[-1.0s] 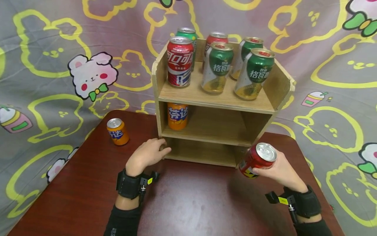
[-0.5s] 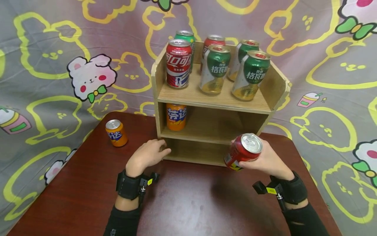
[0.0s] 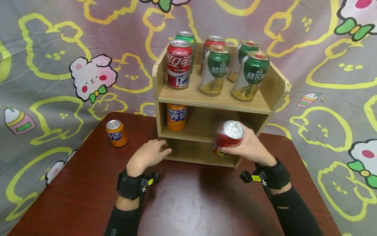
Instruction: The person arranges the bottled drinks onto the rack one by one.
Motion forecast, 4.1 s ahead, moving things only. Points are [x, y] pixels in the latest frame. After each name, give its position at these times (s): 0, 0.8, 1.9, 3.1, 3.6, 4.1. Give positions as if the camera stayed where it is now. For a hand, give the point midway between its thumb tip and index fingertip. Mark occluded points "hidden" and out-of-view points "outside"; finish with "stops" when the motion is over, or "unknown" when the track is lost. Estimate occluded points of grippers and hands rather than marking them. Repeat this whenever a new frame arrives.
red Coca-Cola can: [228, 138] [214, 129] [207, 124] [205, 122] [203, 120] [202, 118]
right hand: [223, 138] [208, 130] [203, 123] stops

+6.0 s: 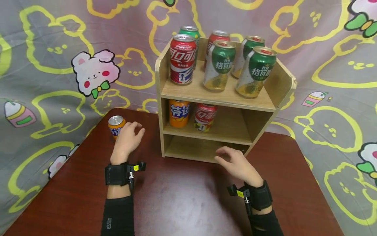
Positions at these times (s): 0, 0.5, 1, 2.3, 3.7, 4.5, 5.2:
orange Fanta can: [118, 128] [120, 129] [120, 129] [120, 125] [138, 125] [186, 140] [220, 134]
left hand: [141, 128] [119, 122] [117, 119] [119, 119] [142, 120] [189, 134] [225, 129]

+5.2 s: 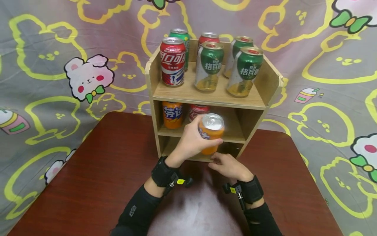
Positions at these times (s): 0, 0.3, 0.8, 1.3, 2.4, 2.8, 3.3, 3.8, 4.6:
orange Fanta can: [210, 134] [219, 133] [229, 129] [229, 126] [229, 124] [229, 123] [229, 123] stops
left hand: [217, 128] [225, 128] [235, 124] [235, 119] [231, 117] [231, 117] [231, 115] [233, 114] [229, 119]

